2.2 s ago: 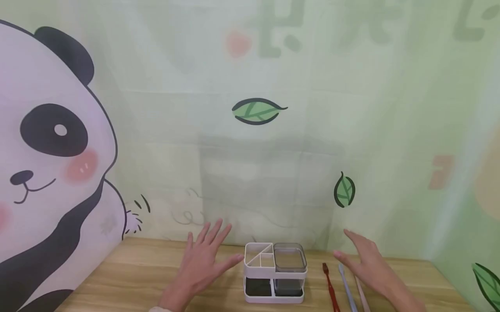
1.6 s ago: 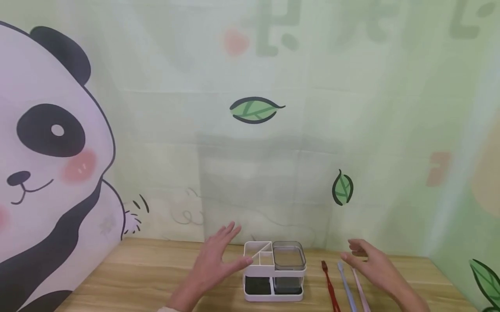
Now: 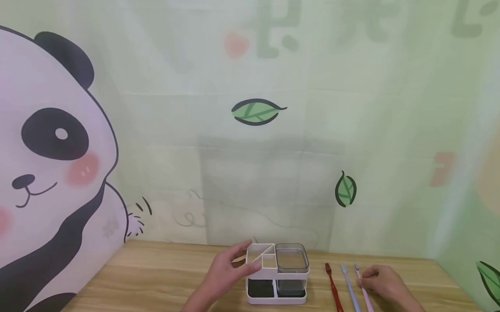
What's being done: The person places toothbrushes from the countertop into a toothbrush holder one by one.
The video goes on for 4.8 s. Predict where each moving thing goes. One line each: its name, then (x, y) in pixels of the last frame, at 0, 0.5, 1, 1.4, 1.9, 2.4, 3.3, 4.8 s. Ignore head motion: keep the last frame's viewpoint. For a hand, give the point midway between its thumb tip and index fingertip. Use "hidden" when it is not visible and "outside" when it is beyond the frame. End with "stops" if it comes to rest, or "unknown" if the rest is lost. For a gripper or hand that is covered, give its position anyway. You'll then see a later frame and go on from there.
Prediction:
pink toothbrush: (365, 292) (368, 290) (368, 282) (363, 268) (347, 245) (320, 230) (284, 226) (267, 253)
right hand: (349, 270) (351, 273) (350, 258) (346, 241) (335, 220) (313, 207) (280, 209) (262, 231)

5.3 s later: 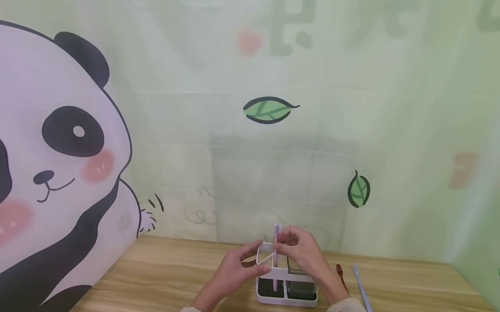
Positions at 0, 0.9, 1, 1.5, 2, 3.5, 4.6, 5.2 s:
right hand: (270, 236) (270, 235) (272, 235) (290, 230) (311, 232) (344, 248) (348, 270) (347, 273)

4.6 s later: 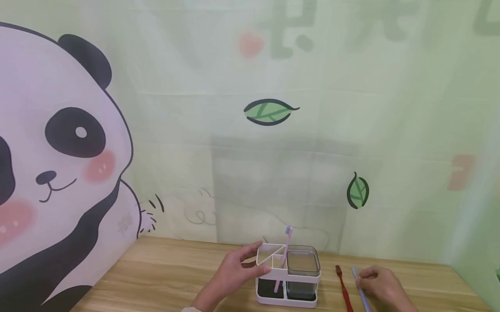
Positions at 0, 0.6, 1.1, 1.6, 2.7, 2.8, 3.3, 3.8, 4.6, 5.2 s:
light blue toothbrush: (362, 293) (362, 293) (361, 293) hidden (352, 258) (349, 253) (328, 235) (306, 229) (288, 238) (285, 251)

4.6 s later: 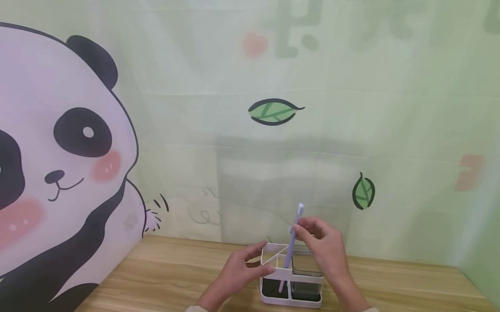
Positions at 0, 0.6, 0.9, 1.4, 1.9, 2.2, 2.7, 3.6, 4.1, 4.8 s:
light blue toothbrush: (293, 238) (289, 251) (288, 255) (286, 260) stops
right hand: (288, 219) (283, 231) (282, 234) (279, 238) (280, 240) (282, 239) (299, 235) (331, 241) (339, 256) (336, 272)

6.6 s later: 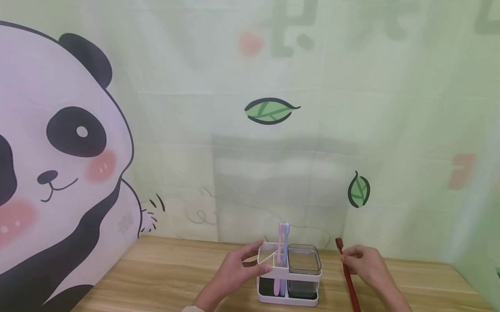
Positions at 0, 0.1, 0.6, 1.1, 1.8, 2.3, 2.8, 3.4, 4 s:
red toothbrush: (348, 276) (348, 274) (346, 261) (329, 237) (305, 225) (294, 234) (289, 245) (286, 255) (284, 261)
right hand: (332, 248) (332, 246) (332, 230) (323, 209) (304, 203) (294, 210) (287, 220) (283, 231) (282, 237)

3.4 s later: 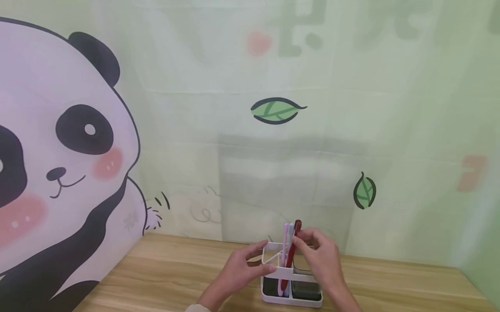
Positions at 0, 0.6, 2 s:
right hand: (288, 231) (286, 237) (287, 241)

